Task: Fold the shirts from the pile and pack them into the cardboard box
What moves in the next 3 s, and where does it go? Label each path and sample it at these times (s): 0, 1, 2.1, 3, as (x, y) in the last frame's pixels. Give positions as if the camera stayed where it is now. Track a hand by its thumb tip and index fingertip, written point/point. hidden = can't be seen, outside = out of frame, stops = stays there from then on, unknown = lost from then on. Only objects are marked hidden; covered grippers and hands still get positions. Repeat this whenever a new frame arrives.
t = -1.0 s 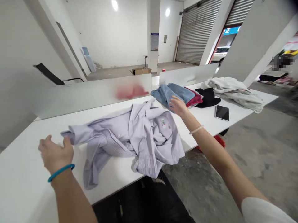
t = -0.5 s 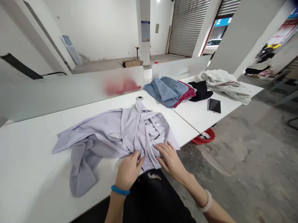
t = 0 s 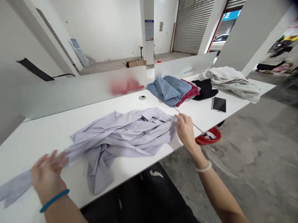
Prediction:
lavender striped button-up shirt: (126, 138) (131, 137) (139, 136) (122, 151)
left hand: (67, 152)/(64, 147) (112, 155)/(112, 147) (97, 154)/(95, 147) (102, 220)/(108, 193)
right hand: (176, 123)/(170, 118) (129, 149)/(124, 143) (209, 123)/(213, 117) (141, 116)/(137, 115)

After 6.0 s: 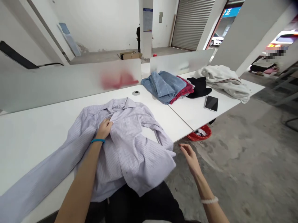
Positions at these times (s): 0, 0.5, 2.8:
lavender striped button-up shirt: (119, 142) (104, 151) (95, 152)
left hand: (113, 122)/(114, 123) (95, 131)/(98, 130) (127, 117)/(125, 111)
right hand: (179, 147)/(178, 147) (194, 132)/(192, 128) unknown

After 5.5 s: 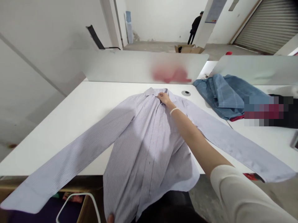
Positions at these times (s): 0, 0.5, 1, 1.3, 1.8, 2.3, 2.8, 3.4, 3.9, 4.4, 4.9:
lavender striped button-up shirt: (150, 147) (151, 137) (153, 141) (152, 139) (152, 138) (152, 137) (152, 137) (153, 136) (153, 137) (151, 139) (151, 137)
right hand: (157, 96)/(157, 97) (158, 96)/(159, 96) (164, 100)/(162, 100) (158, 100)/(156, 99) (160, 96)/(159, 95) (160, 97)/(156, 96) (158, 96)/(157, 97) (156, 101)/(156, 102) (160, 97)/(160, 94) (160, 97)/(159, 95) (156, 98)/(158, 92)

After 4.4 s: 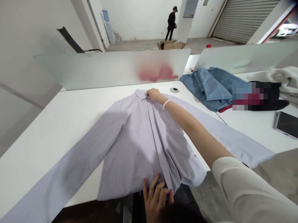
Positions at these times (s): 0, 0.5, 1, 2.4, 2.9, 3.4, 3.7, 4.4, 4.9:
lavender striped button-up shirt: (147, 144) (145, 143) (144, 144) (140, 141) (145, 135) (148, 141) (147, 143) (153, 148) (153, 147)
right hand: (149, 99)/(148, 97) (145, 100)/(146, 93) (142, 98)/(146, 87) (143, 93)/(142, 86) (267, 157)/(263, 155) outside (248, 171)/(239, 163) (213, 182)/(212, 173) (221, 181)/(217, 169)

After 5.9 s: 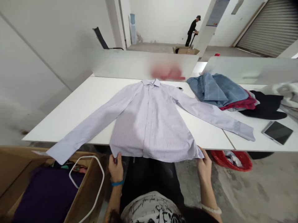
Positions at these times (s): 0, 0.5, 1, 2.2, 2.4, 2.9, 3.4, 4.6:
lavender striped button-up shirt: (149, 121) (149, 120) (148, 121) (151, 119) (149, 118) (151, 115) (150, 114) (152, 119)
left hand: (120, 153)/(117, 153) (114, 157)/(111, 151) (109, 155)/(106, 157) (129, 152)/(132, 148) (149, 134)/(147, 126) (156, 133)/(156, 123) (156, 133)/(157, 126) (127, 79)/(124, 78)
right hand: (197, 153)/(194, 146) (195, 151)/(196, 143) (196, 151)/(199, 143) (244, 145)/(240, 144) (248, 132)/(251, 138) (269, 88)/(274, 88) (142, 90)/(144, 86) (148, 105)/(149, 99)

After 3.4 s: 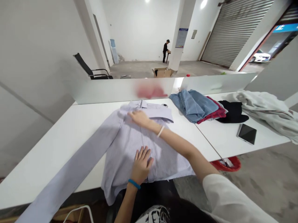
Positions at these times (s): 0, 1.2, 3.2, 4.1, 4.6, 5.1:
left hand: (151, 159)/(151, 151) (115, 109)/(111, 108) unknown
right hand: (130, 119)/(132, 114) (138, 129)/(139, 122) (125, 130)/(124, 122) (122, 120)/(122, 115) (117, 109)/(118, 108) (144, 95)/(145, 94)

